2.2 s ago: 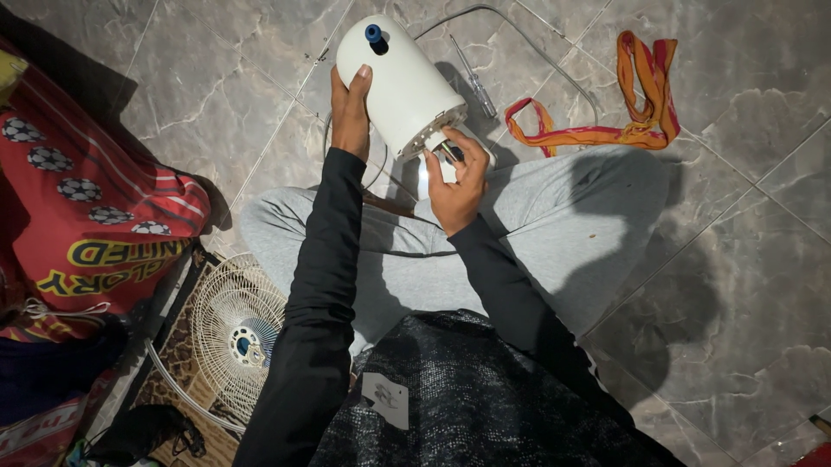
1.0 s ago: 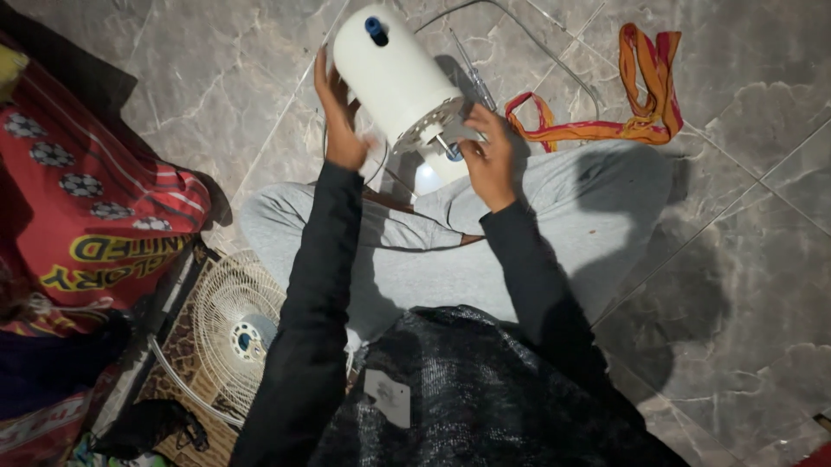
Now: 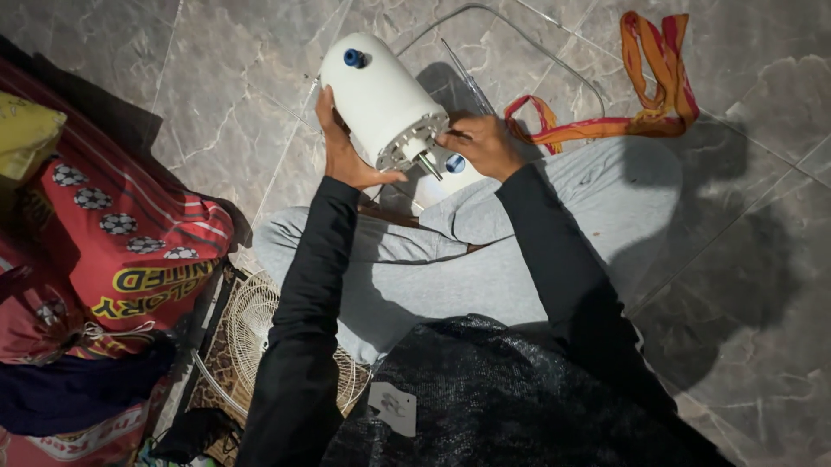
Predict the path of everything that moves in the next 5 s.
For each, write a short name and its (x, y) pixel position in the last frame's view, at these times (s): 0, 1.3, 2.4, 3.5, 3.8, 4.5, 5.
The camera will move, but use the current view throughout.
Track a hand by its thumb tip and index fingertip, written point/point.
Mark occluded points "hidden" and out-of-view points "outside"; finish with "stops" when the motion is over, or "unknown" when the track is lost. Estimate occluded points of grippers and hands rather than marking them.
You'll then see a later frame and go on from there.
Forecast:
white fan motor housing with blue knob: (379, 97) (419, 72) (422, 73) (438, 65) (463, 35) (478, 10) outside
round white motor front cover plate: (413, 143) (441, 135) (435, 128) (451, 127) (481, 103) (529, 85) (550, 81)
left hand: (409, 176)/(323, 88) (380, 67)/(371, 38) (359, 68)/(390, 49) (391, 57)/(383, 52) (426, 23)/(422, 16) outside outside
right hand: (439, 141)/(442, 139) (432, 167)/(472, 79) (421, 149)/(470, 72) (425, 150)/(477, 82) (452, 130)/(513, 55) (498, 111)/(561, 36) (517, 103)/(589, 18)

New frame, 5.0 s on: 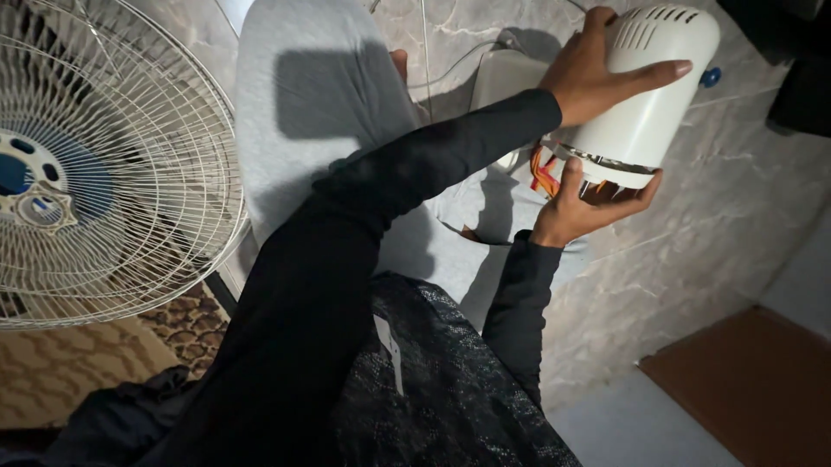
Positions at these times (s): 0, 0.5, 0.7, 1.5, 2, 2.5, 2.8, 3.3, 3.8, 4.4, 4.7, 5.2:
white fan motor housing with blue knob: (643, 88) (650, 94) (649, 95) (641, 97) (638, 95) (634, 91) (628, 91) (599, 91) (585, 91) (612, 98) (619, 96) (620, 96)
round white motor front cover plate: (606, 174) (611, 177) (612, 177) (612, 177) (609, 177) (603, 171) (596, 169) (575, 164) (562, 167) (584, 180) (586, 179) (584, 173)
left hand: (672, 79)/(613, 11) (676, 87)/(633, 32) (676, 87)/(629, 33) (663, 94)/(625, 20) (661, 92)/(626, 13) (647, 93)/(607, 18) (630, 101)/(594, 17) (596, 89)/(570, 19) (583, 86)/(557, 16) (616, 105)/(579, 27) (624, 108)/(584, 28) (627, 97)/(593, 29)
right hand: (576, 161)/(658, 172) (581, 166)/(669, 178) (581, 164)/(668, 177) (577, 162)/(661, 178) (576, 160)/(657, 176) (575, 157)/(653, 172) (561, 155)/(642, 172) (536, 147)/(623, 171) (525, 156)/(611, 175) (549, 166)/(635, 180) (555, 167)/(637, 182) (544, 160)/(635, 176)

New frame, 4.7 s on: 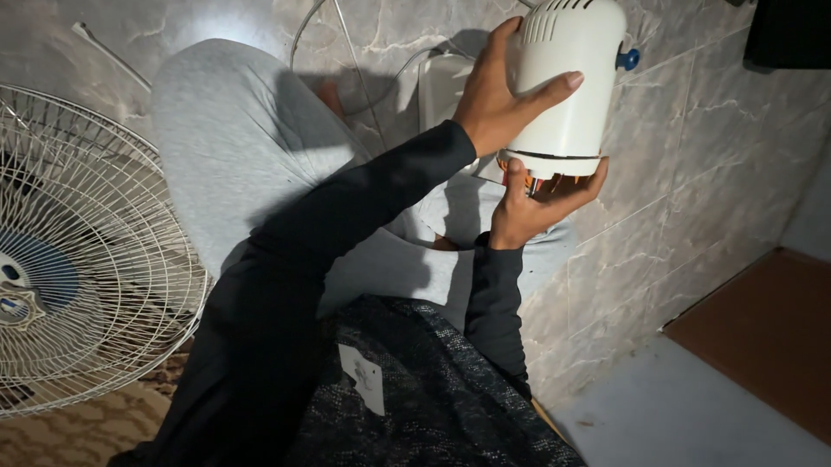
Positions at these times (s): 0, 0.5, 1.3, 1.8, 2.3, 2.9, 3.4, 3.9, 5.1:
white fan motor housing with blue knob: (565, 78) (566, 78) (528, 83) (479, 56) (455, 36) (439, 26) (442, 26) (452, 38) (462, 58)
round white motor front cover plate: (551, 166) (546, 161) (520, 148) (488, 135) (477, 132) (469, 130) (470, 128) (471, 133) (442, 124)
left hand: (570, 90)/(518, 15) (570, 79)/(527, 15) (519, 73)/(493, 29) (463, 32)/outside (436, 13)/outside (421, 13)/outside (427, 23)/outside (447, 32)/outside (397, 153)/outside
right hand: (516, 160)/(603, 159) (504, 155)/(598, 155) (469, 145)/(571, 149) (437, 128)/(542, 138) (422, 123)/(530, 139) (419, 121)/(521, 127) (418, 119)/(522, 122) (420, 120)/(522, 128) (465, 121)/(485, 111)

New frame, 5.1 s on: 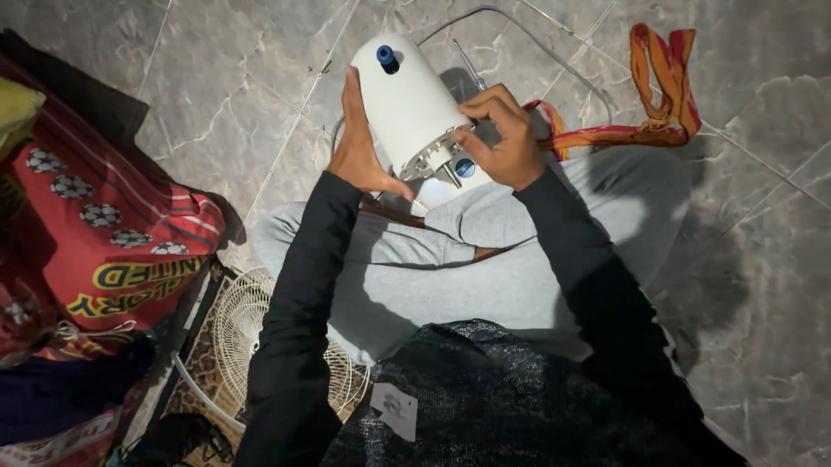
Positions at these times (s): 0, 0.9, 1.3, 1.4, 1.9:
left hand: (416, 196)/(351, 70) (414, 180)/(362, 73) (412, 173)/(364, 73) (411, 174)/(362, 71) (402, 167)/(352, 73)
right hand: (456, 136)/(467, 115) (463, 141)/(454, 107) (461, 132)/(455, 109) (460, 133)/(454, 110) (454, 128)/(446, 106)

